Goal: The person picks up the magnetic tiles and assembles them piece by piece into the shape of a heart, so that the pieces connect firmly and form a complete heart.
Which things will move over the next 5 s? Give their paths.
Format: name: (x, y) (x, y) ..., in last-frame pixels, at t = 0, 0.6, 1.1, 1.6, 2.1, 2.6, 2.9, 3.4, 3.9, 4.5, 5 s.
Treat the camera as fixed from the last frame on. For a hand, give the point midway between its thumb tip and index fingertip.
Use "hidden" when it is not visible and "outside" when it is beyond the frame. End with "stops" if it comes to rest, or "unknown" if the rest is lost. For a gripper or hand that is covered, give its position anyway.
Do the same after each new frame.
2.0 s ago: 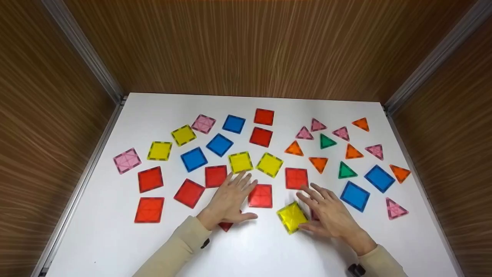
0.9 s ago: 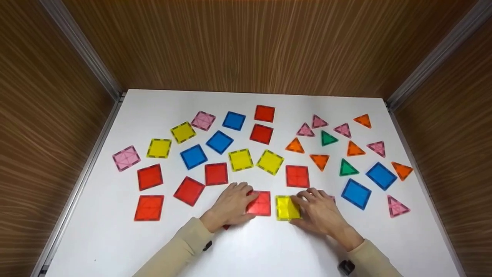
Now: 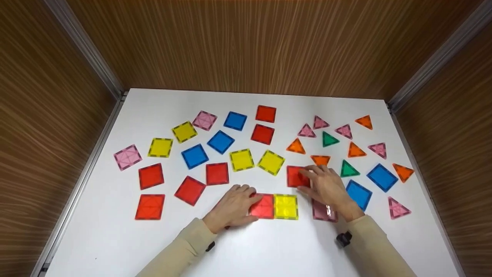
red square tile: (298, 177) (291, 181) (285, 180) stops
yellow square tile: (271, 162) (271, 162) (271, 162) (273, 161) (270, 166) (268, 179) (267, 178) (260, 181) stops
pink square tile: (324, 209) (324, 209) hidden hidden hidden hidden hidden (324, 207) (316, 191) (302, 178) (301, 177)
left hand: (265, 205) (271, 202) (271, 182) (281, 169) (280, 180) (278, 194) (274, 194) (271, 195) stops
right hand: (302, 179) (295, 180) (297, 192) (298, 195) (297, 195) (297, 194) (302, 194) (319, 207) (315, 187) (305, 166) (303, 166)

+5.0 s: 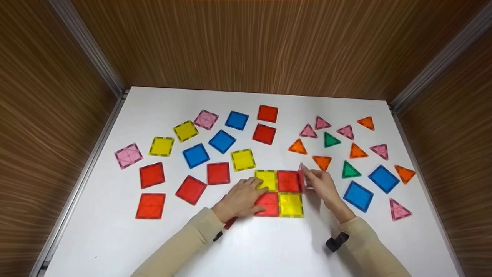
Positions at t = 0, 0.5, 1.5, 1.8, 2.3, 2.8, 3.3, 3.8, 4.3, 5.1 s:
yellow square tile: (243, 159) (244, 159) (260, 158) (273, 164) (282, 169) stops
red square tile: (228, 215) (228, 215) (228, 215) (228, 215) (228, 215) (228, 215) (228, 215) (228, 215) (229, 211) (239, 181)
left hand: (272, 196) (253, 162) (266, 158) (278, 162) (288, 167) (287, 163) (279, 164) (248, 186) (240, 207) (250, 179)

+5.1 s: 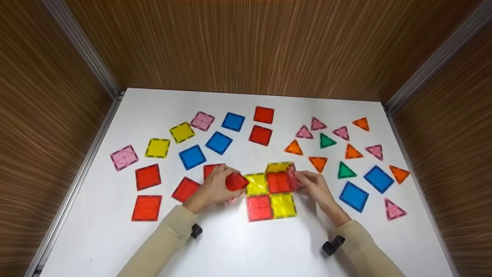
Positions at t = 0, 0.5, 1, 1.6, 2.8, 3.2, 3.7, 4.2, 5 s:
red square tile: (235, 182) (253, 172) (254, 172) stops
red square tile: (214, 173) (214, 173) (214, 173) (214, 173) (216, 175) (219, 173) (233, 179) (241, 181) (245, 180)
left hand: (246, 181) (262, 172) (264, 173) (266, 167) (227, 175) (230, 174) (240, 171) (247, 174) (252, 180)
right hand: (298, 170) (298, 170) (298, 170) (298, 170) (298, 170) (298, 170) (298, 170) (298, 170) (297, 159)

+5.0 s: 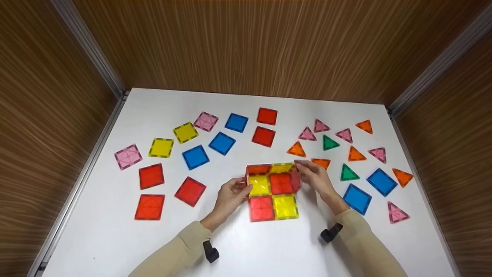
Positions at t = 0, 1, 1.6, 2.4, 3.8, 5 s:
red square tile: (261, 209) (245, 197) (245, 197) (245, 197) (245, 197) (239, 182)
yellow square tile: (285, 207) (266, 209) (266, 210) (266, 210) (266, 210) (245, 204)
red square tile: (281, 183) (277, 189) (278, 189) (278, 189) (278, 189) (266, 196)
pink square tile: (296, 178) (291, 193) (291, 192) (291, 192) (291, 192) (273, 207)
yellow square tile: (282, 168) (284, 175) (284, 175) (284, 175) (284, 175) (280, 188)
red square tile: (259, 169) (264, 163) (264, 163) (264, 163) (264, 163) (273, 167)
red square tile: (248, 181) (249, 166) (248, 166) (248, 166) (248, 166) (259, 161)
red square tile: (190, 191) (190, 191) (193, 189) (196, 189) (235, 190) (237, 165)
left hand: (255, 180) (249, 165) (210, 181) (205, 186) (241, 183) (233, 162)
right hand: (300, 161) (298, 176) (299, 176) (299, 177) (299, 175) (289, 185)

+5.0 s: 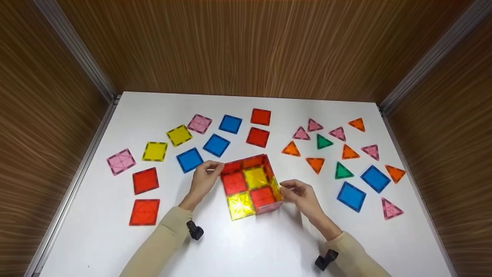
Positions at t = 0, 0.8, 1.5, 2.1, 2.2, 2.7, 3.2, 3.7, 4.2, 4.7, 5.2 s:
red square tile: (145, 212) (145, 212) (145, 212) (150, 209) (151, 209) (180, 188) (210, 176) (224, 172) stops
left hand: (228, 163) (232, 156) (180, 185) (159, 205) (159, 204) (189, 183) (215, 169) (229, 163) (231, 162) (212, 164) (172, 174)
right hand: (284, 185) (279, 175) stops

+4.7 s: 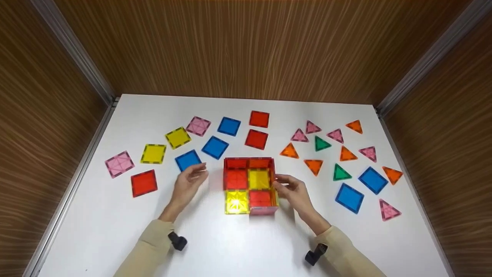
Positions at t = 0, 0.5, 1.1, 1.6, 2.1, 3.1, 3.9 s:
red square tile: (144, 183) (144, 182) (145, 182) (151, 185) (179, 181) (223, 200) (225, 199)
left hand: (211, 166) (171, 176) (156, 180) (161, 183) (189, 177) (228, 190) (230, 195)
right hand: (278, 177) (278, 177) (278, 177) (278, 178) (277, 178) (276, 177) (279, 163)

